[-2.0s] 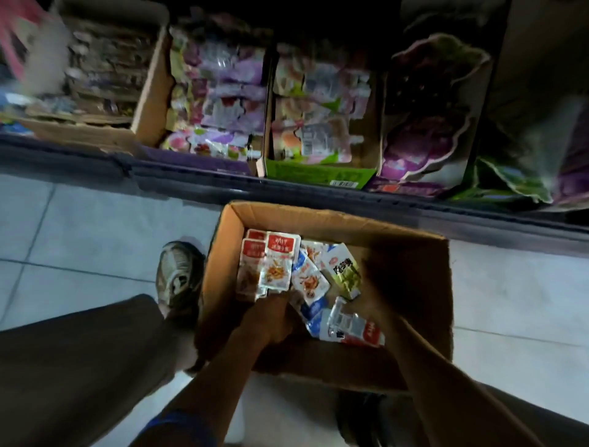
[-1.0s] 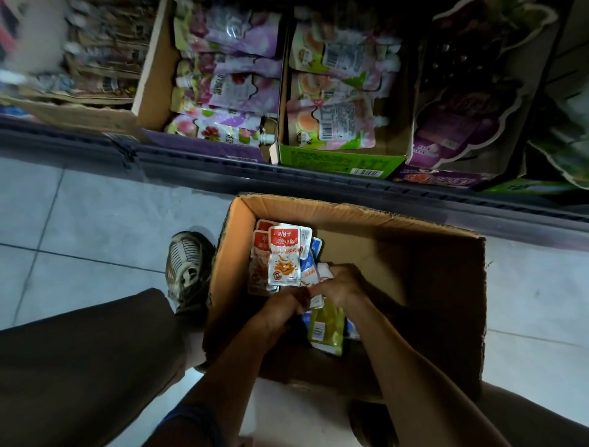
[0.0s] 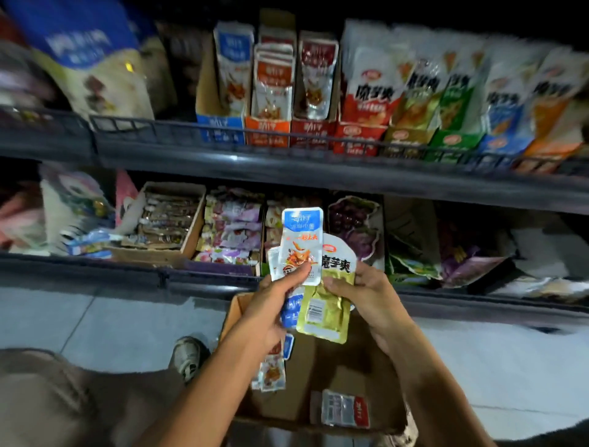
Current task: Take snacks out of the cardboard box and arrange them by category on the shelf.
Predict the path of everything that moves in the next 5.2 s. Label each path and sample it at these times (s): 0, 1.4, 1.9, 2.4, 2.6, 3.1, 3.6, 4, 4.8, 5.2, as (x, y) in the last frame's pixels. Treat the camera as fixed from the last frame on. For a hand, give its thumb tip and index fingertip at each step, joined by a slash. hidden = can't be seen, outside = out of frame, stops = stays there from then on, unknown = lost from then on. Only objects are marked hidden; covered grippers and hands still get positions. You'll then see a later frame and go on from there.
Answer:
yellow-green konjac snack packet: (329, 290) (422, 85) (421, 61) (421, 61) (421, 61) (421, 61) hidden hidden hidden hidden
blue fish snack packet: (301, 245) (324, 117) (320, 122) (314, 99) (297, 91) (266, 59) (231, 46) (226, 71) (202, 22) (202, 22)
blue fish snack packet: (291, 304) (360, 166) (357, 172) (334, 173) (307, 164) (228, 105) (140, 48) (139, 49) (172, 39) (223, 10)
left hand: (316, 273)/(317, 268) (341, 140)/(335, 135) (340, 142)/(331, 137) (328, 137)/(319, 123) (305, 126)/(296, 109) (201, 71)/(207, 67) (170, 84)/(170, 81) (172, 81)/(171, 82) (145, 64)/(167, 65) (139, 69)/(148, 70)
right hand: (323, 285)/(322, 270) (429, 97)/(436, 87) (401, 129)/(410, 130) (330, 89)/(350, 63) (302, 66)/(305, 64) (278, 26)/(275, 18) (230, 10)/outside (223, 34)/(228, 14) (197, 54)/(212, 45) outside

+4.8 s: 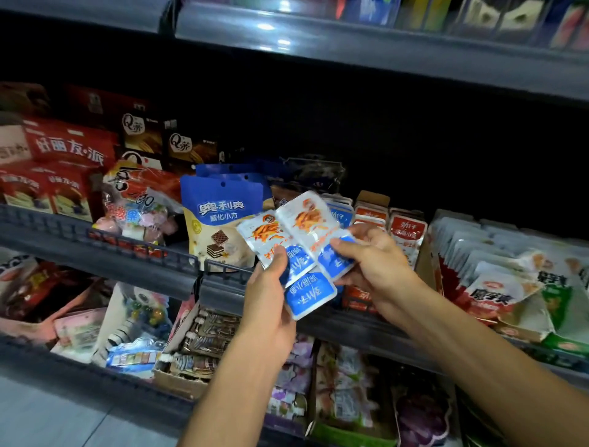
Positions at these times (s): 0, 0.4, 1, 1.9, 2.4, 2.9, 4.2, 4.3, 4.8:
blue fish snack packet: (318, 233) (345, 199) (330, 210) hidden hidden hidden hidden hidden hidden
blue fish snack packet: (274, 245) (266, 230) (263, 213) (335, 238) (333, 240) (332, 246) (332, 246) (332, 246) hidden
blue fish snack packet: (304, 286) (292, 283) (279, 267) (328, 284) (330, 284) (325, 276) (349, 199) (345, 211) (325, 254)
left hand: (286, 246)/(298, 242) (276, 245)/(278, 240) (296, 248)/(289, 237) (317, 293)/(322, 264) (316, 294)/(324, 265) (316, 291)/(328, 269) (327, 287)/(321, 256) (336, 298)/(333, 260) (335, 302)/(336, 267)
right hand: (330, 241)/(341, 233) (357, 185)/(357, 162) (294, 224)/(297, 234) (325, 228)/(310, 217) (326, 252)/(329, 228) (329, 242)/(336, 204) (368, 188)/(367, 176) (353, 193)/(350, 184) (319, 257)/(321, 218)

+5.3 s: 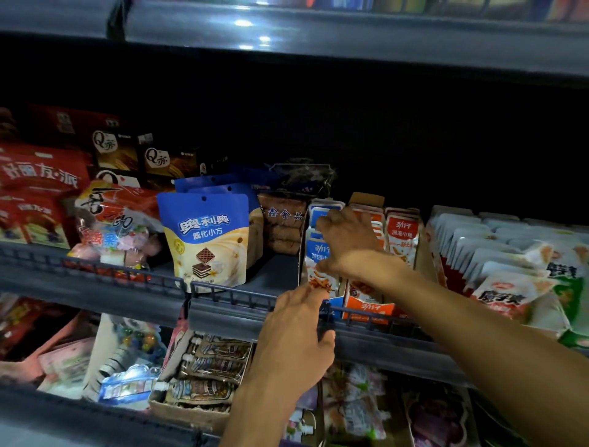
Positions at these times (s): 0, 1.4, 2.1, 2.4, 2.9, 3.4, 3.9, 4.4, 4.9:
left hand: (335, 321)/(332, 277) (341, 342)/(314, 279) outside outside outside outside outside outside outside
right hand: (316, 264)/(317, 221) (369, 340)/(397, 266) outside outside outside outside outside outside outside

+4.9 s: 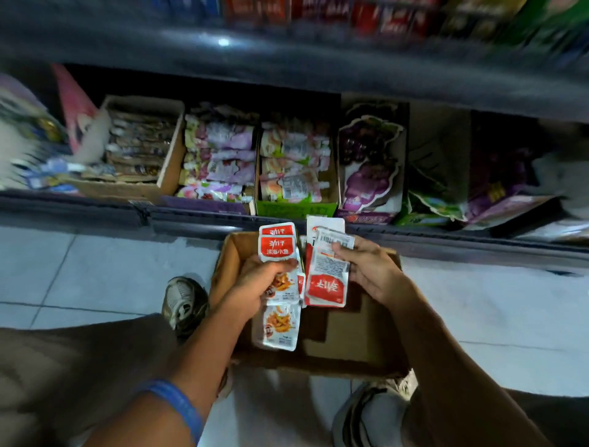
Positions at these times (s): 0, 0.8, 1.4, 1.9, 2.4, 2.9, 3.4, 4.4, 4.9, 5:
dark red fish snack packet: (329, 269) (302, 84) outside outside outside outside outside hidden hidden hidden
red konjac snack packet: (322, 230) (251, 92) (242, 8) outside outside outside outside outside outside outside
red fish snack packet: (280, 323) (244, 209) (237, 142) (207, 50) (186, 42) (183, 46) (188, 58) (176, 61) (187, 63) (188, 63)
bunch of red-orange fish snack packets: (279, 263) (204, 31) outside outside outside outside outside outside outside outside
left hand: (298, 266)/(293, 259) (263, 35)/(249, 35) outside outside outside outside outside outside outside outside
right hand: (331, 251)/(325, 246) (287, 97)/(289, 44) outside outside outside outside outside outside outside outside

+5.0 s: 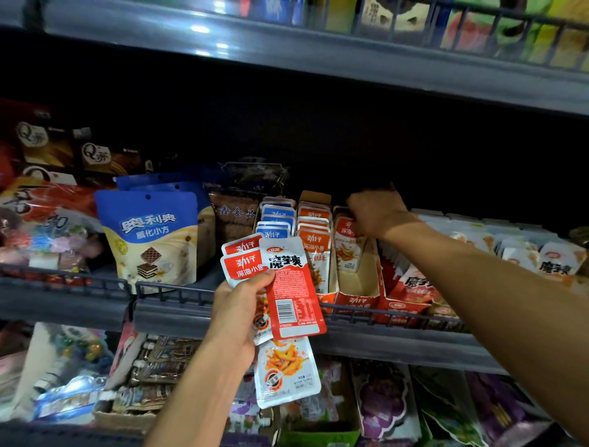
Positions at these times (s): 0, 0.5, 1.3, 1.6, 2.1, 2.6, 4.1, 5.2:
red konjac snack packet: (292, 287) (297, 288) (403, 279) (436, 320) (491, 287) (450, 277) (427, 277) (424, 273)
red fish snack packet: (285, 366) (292, 367) (406, 427) outside (353, 412) hidden hidden outside
bunch of red-orange fish snack packets: (245, 274) (251, 275) (360, 300) (391, 324) (402, 328) (431, 336) (427, 340) (360, 349)
left hand: (279, 274)/(274, 271) (284, 274)/(279, 271) (389, 293)/(380, 281) (421, 323)/(406, 300) (415, 351)/(416, 310) (420, 357)/(422, 315) (418, 362)/(421, 314) (384, 350)/(368, 330)
right hand: (348, 214)/(351, 206) (356, 226)/(359, 225) (385, 333)/(381, 312) (424, 337)/(398, 327) (470, 304)/(472, 292) (441, 288)/(453, 272) (430, 282)/(437, 281) (385, 413)/(385, 384)

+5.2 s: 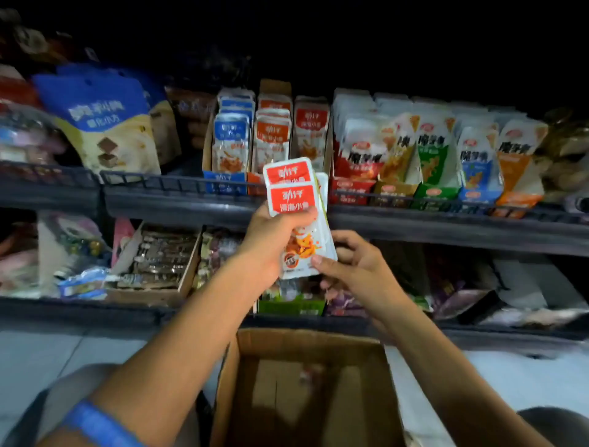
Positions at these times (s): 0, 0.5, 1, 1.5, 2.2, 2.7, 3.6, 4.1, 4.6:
red fish snack packet: (311, 375) (311, 375) (296, 372) (291, 365) (332, 211) (284, 187) (305, 140) (289, 108) hidden
bunch of red-orange fish snack packets: (298, 218) (269, 377) (260, 400) (265, 393) (279, 214) (259, 199) (233, 174) (235, 167) (264, 142)
left hand: (317, 216)/(309, 204) (283, 370)/(277, 371) (273, 394)/(268, 388) (279, 385)/(273, 378) (301, 207)/(299, 200) (281, 192)/(279, 184) (246, 157)/(243, 153) (249, 144)/(246, 141) (257, 147)/(254, 132)
right hand: (312, 262)/(318, 244) (326, 381)/(328, 375) (304, 396)/(313, 391) (304, 389)/(306, 377) (334, 203)/(356, 168) (303, 172)/(311, 169) (309, 117)/(311, 112) (229, 166)/(238, 130) (264, 149)/(269, 115)

